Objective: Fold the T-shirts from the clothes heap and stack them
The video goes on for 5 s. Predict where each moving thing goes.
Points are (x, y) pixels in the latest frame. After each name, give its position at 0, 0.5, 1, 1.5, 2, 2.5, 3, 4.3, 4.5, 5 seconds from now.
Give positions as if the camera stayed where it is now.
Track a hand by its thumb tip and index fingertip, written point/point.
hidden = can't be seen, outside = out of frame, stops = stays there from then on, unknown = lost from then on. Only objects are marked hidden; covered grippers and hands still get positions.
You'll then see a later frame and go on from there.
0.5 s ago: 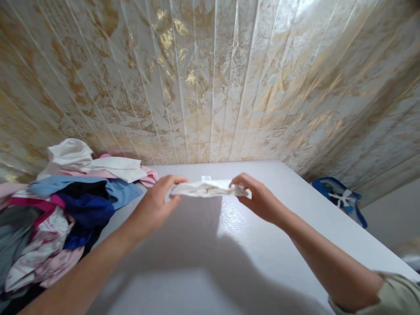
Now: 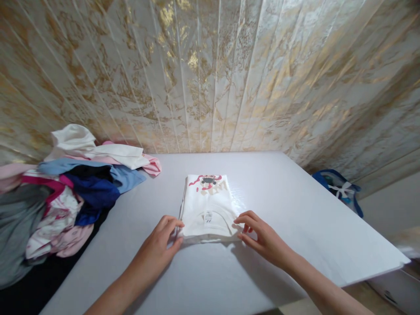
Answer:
white T-shirt with cartoon print: (208, 208) (207, 209) (208, 208) (201, 206) (207, 217) (206, 215) (206, 217) stops
left hand: (181, 238)/(185, 232) (178, 242)/(182, 232) (215, 255)/(212, 229) (186, 187)/(186, 184) (173, 190)/(174, 192) (188, 180)/(184, 181) (190, 184)/(185, 185) (188, 193)/(184, 194) (190, 204)/(188, 198) (184, 187)/(187, 182)
right hand: (241, 235)/(234, 227) (241, 237)/(236, 237) (219, 180)/(216, 175) (229, 230)/(220, 224) (233, 199)/(229, 198) (223, 179)/(221, 178) (220, 180)/(223, 181) (188, 190)/(195, 192) (189, 189)/(193, 190) (186, 182)/(189, 183)

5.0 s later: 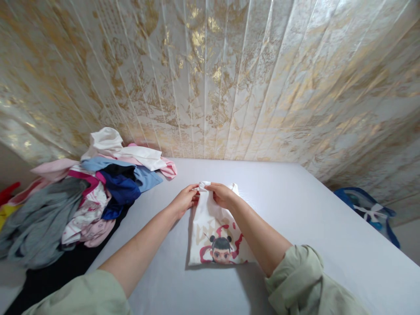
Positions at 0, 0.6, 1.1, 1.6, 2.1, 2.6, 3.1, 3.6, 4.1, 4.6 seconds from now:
white T-shirt with cartoon print: (218, 226) (217, 225) (218, 224) (218, 225) (222, 222) (223, 219) (225, 218) (218, 216) stops
left hand: (199, 192)/(203, 187) (200, 187)/(200, 186) (196, 185)/(196, 180) (215, 204)/(215, 194) (239, 190)/(235, 189) (239, 187)/(237, 188) (236, 189)/(239, 186) (202, 192)/(203, 183) (203, 194)/(204, 183) (222, 212)/(218, 196)
right hand: (202, 187)/(204, 188) (205, 188)/(206, 189) (241, 188)/(235, 183) (237, 209)/(237, 197) (235, 211)/(235, 198) (239, 208)/(235, 203) (239, 211)/(236, 201) (239, 212)/(236, 198) (226, 193)/(230, 181) (226, 193)/(230, 182)

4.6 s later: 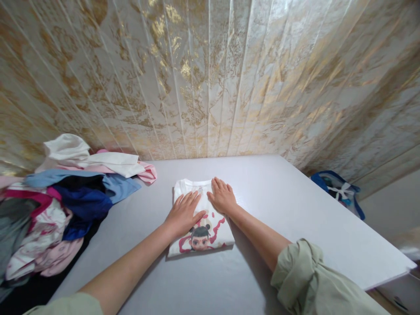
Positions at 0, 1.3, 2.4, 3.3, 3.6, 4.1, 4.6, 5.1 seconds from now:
left hand: (205, 212)/(201, 196) (224, 274)/(222, 238) (188, 248)/(183, 222) (174, 235)/(179, 225) (177, 238)/(182, 228) (179, 236)/(174, 230) (183, 237)/(177, 244) (182, 247)/(179, 235)
right hand: (209, 192)/(213, 180) (202, 198)/(198, 187) (217, 234)/(216, 212) (229, 236)/(226, 216) (228, 243)/(222, 224) (232, 240)/(231, 231) (233, 243)/(228, 234) (232, 240)/(232, 237)

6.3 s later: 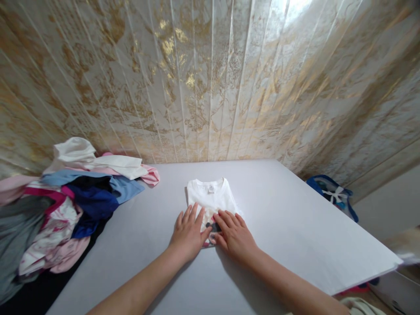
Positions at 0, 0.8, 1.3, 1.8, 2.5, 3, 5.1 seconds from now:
white T-shirt with cartoon print: (211, 207) (211, 207) (211, 207) (211, 207) (214, 204) (234, 200) (274, 169)
right hand: (215, 236)/(213, 217) (216, 231)/(215, 212) (217, 230)/(215, 212) (217, 230)/(216, 212) (218, 229)/(217, 211) (249, 213)/(245, 200) (272, 176)/(274, 172)

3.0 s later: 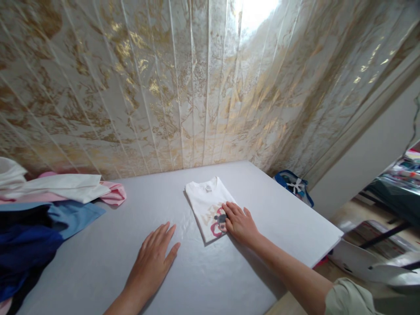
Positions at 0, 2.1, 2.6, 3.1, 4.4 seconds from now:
white T-shirt with cartoon print: (211, 208) (247, 167) (245, 172) stops
right hand: (227, 219)/(223, 205) (246, 177)/(247, 173) (242, 177)/(244, 173) (242, 177)/(243, 173) (199, 241)/(193, 231)

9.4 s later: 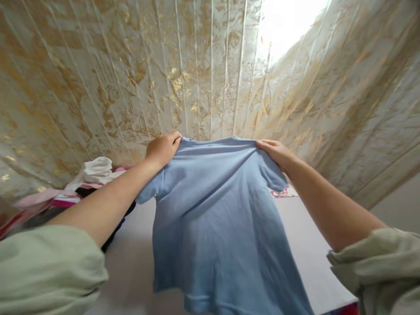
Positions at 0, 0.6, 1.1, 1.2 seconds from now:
light blue T-shirt: (220, 223) (207, 220) (206, 243) (206, 243)
left hand: (179, 143)/(181, 140) (172, 256)/(180, 246) (178, 250)/(174, 257) (178, 222)/(176, 226)
right hand: (249, 147)/(248, 151) (227, 269)/(221, 258) (262, 266)/(257, 270) (254, 244)/(249, 243)

